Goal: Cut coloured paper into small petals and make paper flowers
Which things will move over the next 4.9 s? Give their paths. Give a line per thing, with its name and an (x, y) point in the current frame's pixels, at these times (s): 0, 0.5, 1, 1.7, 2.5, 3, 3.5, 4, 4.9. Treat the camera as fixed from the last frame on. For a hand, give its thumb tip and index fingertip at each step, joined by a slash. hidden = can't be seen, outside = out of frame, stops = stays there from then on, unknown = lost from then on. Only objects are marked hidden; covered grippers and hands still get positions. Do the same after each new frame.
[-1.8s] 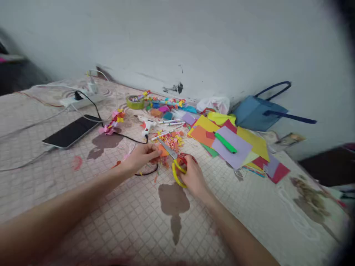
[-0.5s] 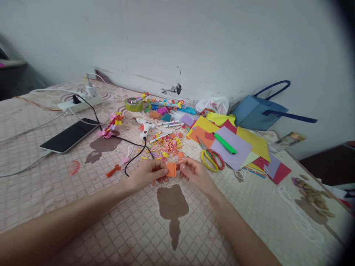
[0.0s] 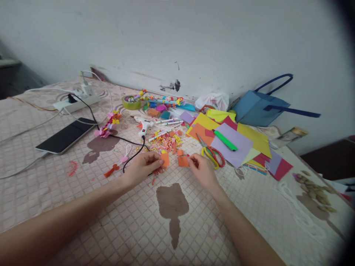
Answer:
small orange paper piece: (165, 160) (172, 169) (173, 171) (172, 174) (168, 173) stops
left hand: (166, 163)/(162, 165) (167, 173)/(168, 174) (167, 175)/(171, 175) (170, 176)/(170, 178) (171, 177)/(168, 177) (170, 176)/(164, 179) (170, 175)/(165, 180) (171, 178)/(167, 183) (172, 177)/(169, 183)
right hand: (186, 160)/(188, 165) (173, 172)/(172, 173) (177, 167)/(176, 168) (173, 169)/(174, 174) (171, 171)/(171, 178) stops

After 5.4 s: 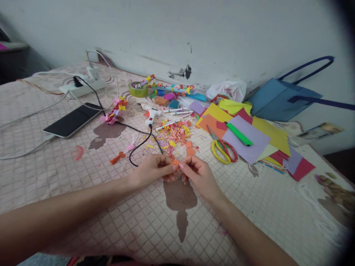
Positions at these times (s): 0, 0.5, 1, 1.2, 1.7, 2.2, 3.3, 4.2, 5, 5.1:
small orange paper piece: (176, 163) (173, 166) (175, 164) (175, 163) (175, 162) (176, 169) (173, 171) hidden hidden hidden
small orange paper piece: (190, 151) (190, 151) (190, 151) (190, 151) (190, 151) (191, 152) (183, 162) (179, 171) (176, 166) (177, 165)
left hand: (181, 169)/(178, 172) (180, 173)/(177, 176) (179, 166)/(174, 172) (179, 168)/(175, 171) (177, 163)/(172, 168) (180, 169)/(173, 175) (175, 174)/(174, 170) (173, 173)/(178, 172) (178, 167)/(174, 167) (178, 167)/(174, 165)
right hand: (179, 163)/(182, 170) (178, 165)/(179, 171) (178, 165)/(179, 171) (179, 164)/(181, 171) (182, 161)/(182, 169) (193, 155)/(195, 151) (187, 160)/(187, 156) (181, 163)/(182, 167) (178, 167)/(178, 172) (178, 166)/(179, 172)

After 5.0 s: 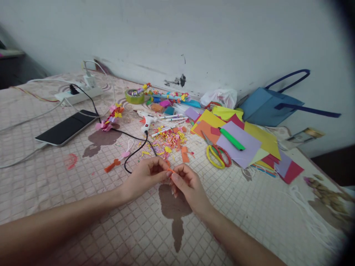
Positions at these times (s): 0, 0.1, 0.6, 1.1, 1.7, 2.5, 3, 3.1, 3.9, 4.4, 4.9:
left hand: (173, 173)/(169, 174) (172, 174)/(169, 171) (174, 176)/(169, 178) (174, 174)/(169, 178) (174, 174)/(171, 178) (175, 172)/(171, 181) (173, 171)/(169, 176) (173, 171)/(170, 176) (173, 172)/(168, 178) stops

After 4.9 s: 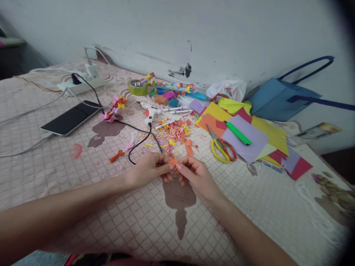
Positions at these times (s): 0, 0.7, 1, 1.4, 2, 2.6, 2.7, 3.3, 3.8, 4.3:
small orange paper piece: (174, 162) (174, 164) (174, 164) (174, 164) (172, 158) (173, 169) (175, 167) (175, 165) stops
left hand: (178, 168)/(173, 172) (179, 166)/(173, 172) (178, 167)/(173, 171) (180, 170)/(175, 175) (174, 154)/(168, 164) (175, 165)/(169, 174) (174, 162)/(170, 172) (179, 168)/(172, 173) stops
right hand: (178, 165)/(179, 170) (178, 163)/(178, 170) (177, 164)/(179, 171) (178, 164)/(179, 170) (190, 154)/(185, 164) (176, 167)/(176, 172) (177, 165)/(178, 171) (179, 161)/(178, 172) (175, 167)/(178, 172) (176, 166)/(179, 173)

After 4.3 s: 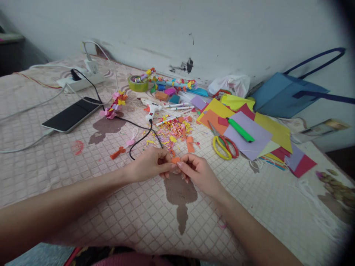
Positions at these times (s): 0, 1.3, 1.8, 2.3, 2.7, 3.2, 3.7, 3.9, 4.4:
small orange paper piece: (176, 160) (183, 155) (181, 160) (178, 164) stops
left hand: (180, 166)/(173, 171) (178, 161)/(173, 157) (177, 157)/(175, 157) (176, 156)/(173, 159) (177, 157)/(172, 158) (180, 158)/(177, 160) (179, 162)/(175, 162) stops
right hand: (178, 162)/(181, 169) (186, 155)/(187, 162) (182, 159)/(185, 164) (179, 165)/(184, 169) (179, 164)/(183, 168) (180, 161)/(183, 167) (180, 159)/(181, 164) (178, 162)/(182, 167) (181, 158)/(180, 167)

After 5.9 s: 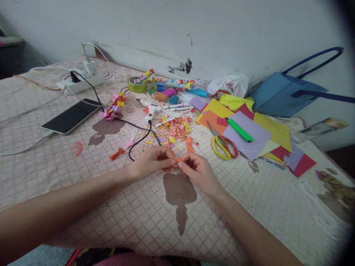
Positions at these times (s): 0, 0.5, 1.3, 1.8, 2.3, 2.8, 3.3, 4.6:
yellow and red scissors: (222, 143) (222, 143) (222, 143) (222, 143) (222, 143) (222, 143) (218, 139) (202, 146)
small orange paper piece: (176, 163) (176, 162) (175, 160) (176, 161) (176, 158) (174, 156) (174, 154) (184, 153)
left hand: (180, 163)/(175, 165) (178, 159)/(174, 164) (179, 165)/(175, 164) (172, 159)/(174, 163) (176, 162)/(177, 162) (175, 156)/(171, 159) (175, 152)/(171, 157) (186, 154)/(181, 155)
right hand: (178, 163)/(181, 168) (178, 162)/(180, 167) (179, 159)/(179, 165) (180, 163)/(179, 162) (181, 161)/(179, 163) (185, 159)/(184, 164) (217, 144)/(223, 142) (184, 155)/(193, 153)

